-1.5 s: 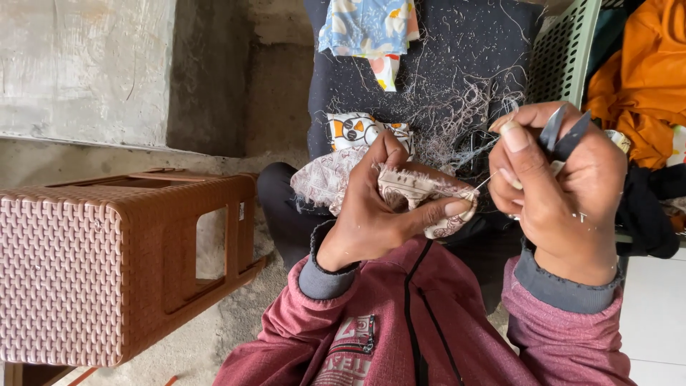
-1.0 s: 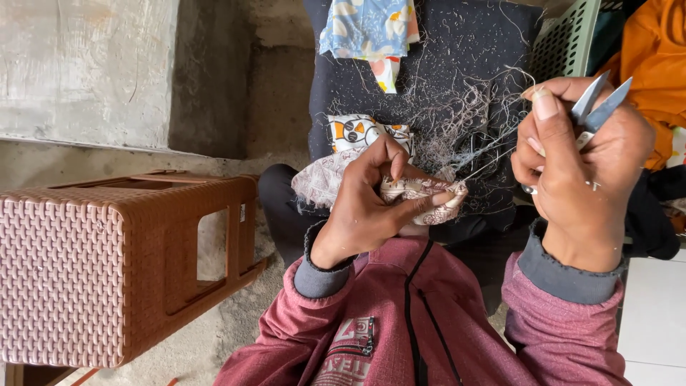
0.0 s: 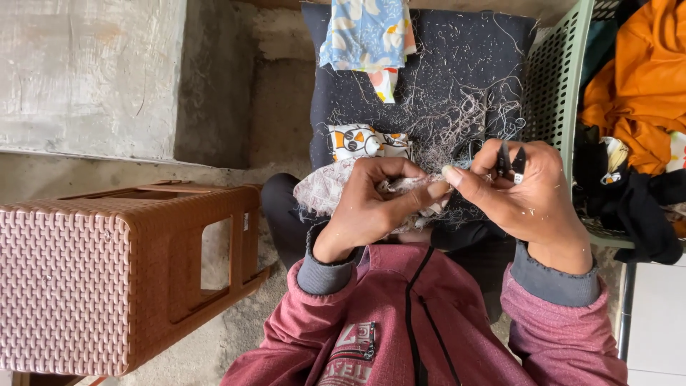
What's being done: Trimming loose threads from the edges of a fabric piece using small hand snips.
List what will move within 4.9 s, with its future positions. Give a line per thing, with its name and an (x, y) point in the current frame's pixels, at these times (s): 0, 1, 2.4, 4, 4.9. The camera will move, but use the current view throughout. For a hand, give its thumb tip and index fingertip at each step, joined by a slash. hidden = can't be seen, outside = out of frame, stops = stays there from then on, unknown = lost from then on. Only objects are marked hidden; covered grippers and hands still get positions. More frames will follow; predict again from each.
beige and maroon patterned fabric piece: (394, 193) (394, 198) (389, 196) (442, 172) (441, 164)
small black thread snips: (511, 165) (526, 184) (617, 135) (666, 124) hidden
left hand: (443, 186)/(435, 199) (435, 191)/(405, 222) (427, 197)/(428, 193) (393, 193)/(380, 197) (325, 188)/(313, 195)
right hand: (449, 172)/(472, 194) (446, 198)/(440, 181) (533, 108)/(545, 106) (608, 87)/(619, 87) (674, 82)/(680, 50)

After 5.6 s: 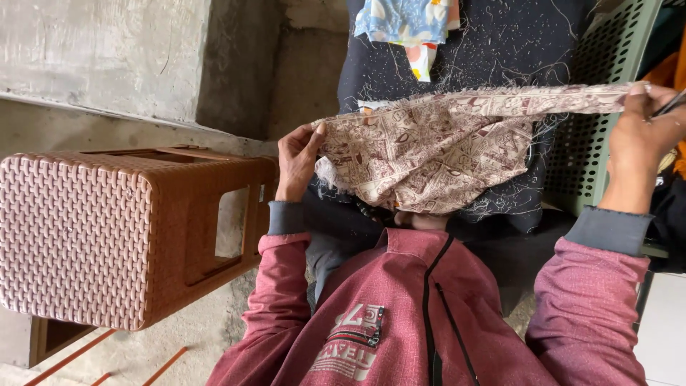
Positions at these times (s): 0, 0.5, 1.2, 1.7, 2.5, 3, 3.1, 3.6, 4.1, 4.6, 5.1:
beige and maroon patterned fabric piece: (434, 145) (438, 156) (423, 168) (429, 159) (439, 168) (423, 166) (418, 170) (399, 174) (415, 175) (421, 182) (420, 179)
small black thread snips: (667, 106) (473, 138) (475, 160) (482, 177) (580, 129) (517, 126) (480, 138) (477, 156) (524, 182) (539, 195) (534, 198)
left hand: (323, 127)/(328, 133) (382, 137)/(390, 136) (388, 137)/(396, 143) (406, 139)/(415, 134) (358, 141)/(366, 144) (348, 129)/(354, 141) (354, 128)/(360, 141) (312, 122)/(330, 126) (432, 189)/(448, 160) (453, 177)/(447, 196) (453, 190)/(419, 174)
right hand: (640, 85)/(632, 91) (423, 158)/(423, 114) (418, 174)/(423, 157) (422, 171)/(431, 164) (533, 101)/(526, 110) (464, 120)/(464, 97) (428, 157)/(430, 110) (434, 179)/(428, 178) (463, 188)/(457, 191) (478, 190)/(470, 190) (477, 189)/(468, 191)

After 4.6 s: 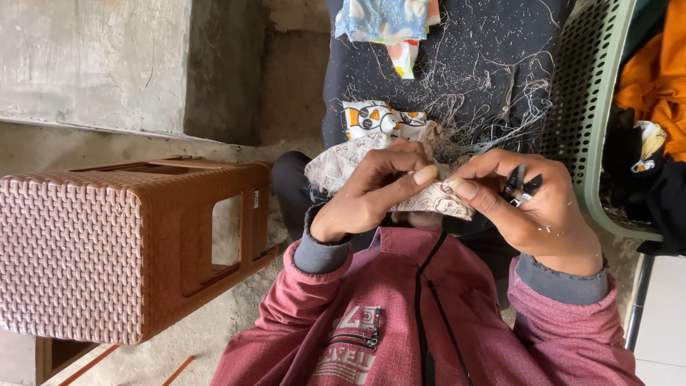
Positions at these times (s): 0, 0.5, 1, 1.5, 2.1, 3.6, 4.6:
small black thread snips: (521, 187) (515, 190) (509, 197) (530, 196) (531, 192) (604, 143) (556, 154)
left hand: (431, 174)/(428, 193) (431, 188)/(397, 174) (432, 216)/(399, 193) (422, 190)/(418, 188) (439, 208)/(412, 192) (410, 204)/(366, 183) (434, 207)/(394, 157)
right hand: (460, 186)/(453, 186) (458, 185)/(450, 187) (435, 208)/(440, 199) (449, 202)/(454, 190) (459, 202)/(453, 198) (545, 127)/(538, 145) (492, 163)/(482, 127)

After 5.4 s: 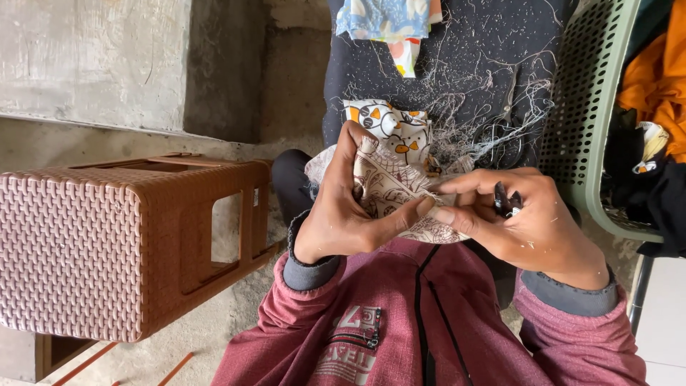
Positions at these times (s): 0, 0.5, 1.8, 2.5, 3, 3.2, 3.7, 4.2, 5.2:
beige and maroon patterned fabric piece: (397, 190) (399, 192) (403, 181) (415, 186) (406, 186) (410, 190) (415, 182) (421, 191) (418, 194)
small black thread snips: (506, 200) (504, 200) (588, 146) (545, 141) (493, 174) (496, 182) (541, 176) (558, 207) (562, 147)
left hand: (425, 200)/(384, 154) (436, 217)/(410, 153) (417, 198)/(373, 161) (403, 146)/(413, 143) (424, 173)/(434, 169) (431, 183)/(440, 175) (432, 196)/(421, 166) (451, 200)/(422, 178) (467, 241)/(457, 163)
right hand: (440, 220)/(435, 191) (440, 199)/(443, 201) (542, 121)/(532, 132) (475, 137)/(488, 87) (444, 208)/(452, 208) (458, 232)/(454, 198) (474, 199)/(468, 180) (481, 222)/(477, 197) (524, 134)/(504, 81)

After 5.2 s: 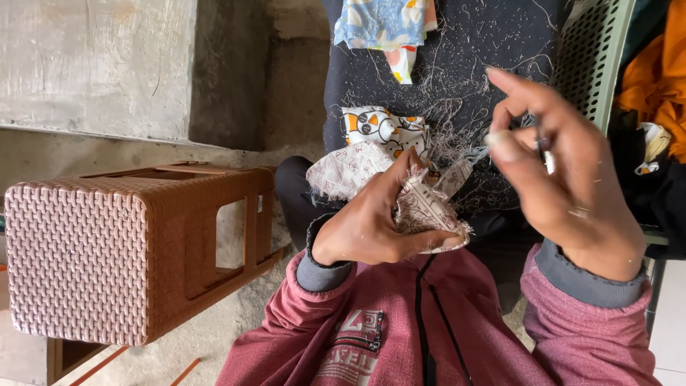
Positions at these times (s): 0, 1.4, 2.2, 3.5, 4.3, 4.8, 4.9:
small black thread snips: (543, 148) (470, 187) (527, 122) (496, 184) (497, 177) (452, 195) (448, 198)
left hand: (455, 242)/(445, 166) (451, 235)/(434, 177) (433, 231)/(408, 178) (439, 244)/(430, 182) (446, 245)/(428, 188) (443, 238)/(434, 178) (443, 236)/(431, 182)
right hand: (505, 137)/(487, 86) (450, 199)/(438, 164) (505, 121)/(514, 96) (431, 201)/(422, 190) (443, 169)/(448, 172) (455, 206)/(434, 161) (455, 201)/(437, 165)

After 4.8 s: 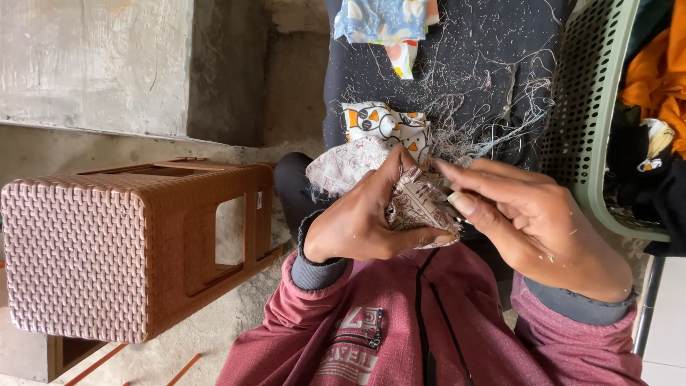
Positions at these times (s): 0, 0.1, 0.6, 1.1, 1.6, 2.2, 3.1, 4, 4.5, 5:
small black thread snips: (456, 195) (452, 198) (454, 191) (459, 180) (480, 198) (505, 179) (487, 187) (484, 186) (500, 202) (515, 188)
left hand: (447, 239)/(438, 177) (447, 237)/(435, 182) (451, 233)/(437, 164) (448, 223)/(436, 150) (448, 231)/(431, 176) (459, 243)/(436, 185) (461, 243)/(438, 191) (444, 238)/(432, 180) (435, 230)/(415, 174) (432, 220)/(401, 170)
right hand: (460, 206)/(438, 160) (459, 201)/(441, 164) (451, 193)/(442, 167) (458, 173)/(446, 146) (429, 200)/(432, 197) (460, 189)/(449, 192) (432, 201)/(441, 200) (436, 232)/(425, 197) (442, 233)/(442, 222) (464, 196)/(469, 209)

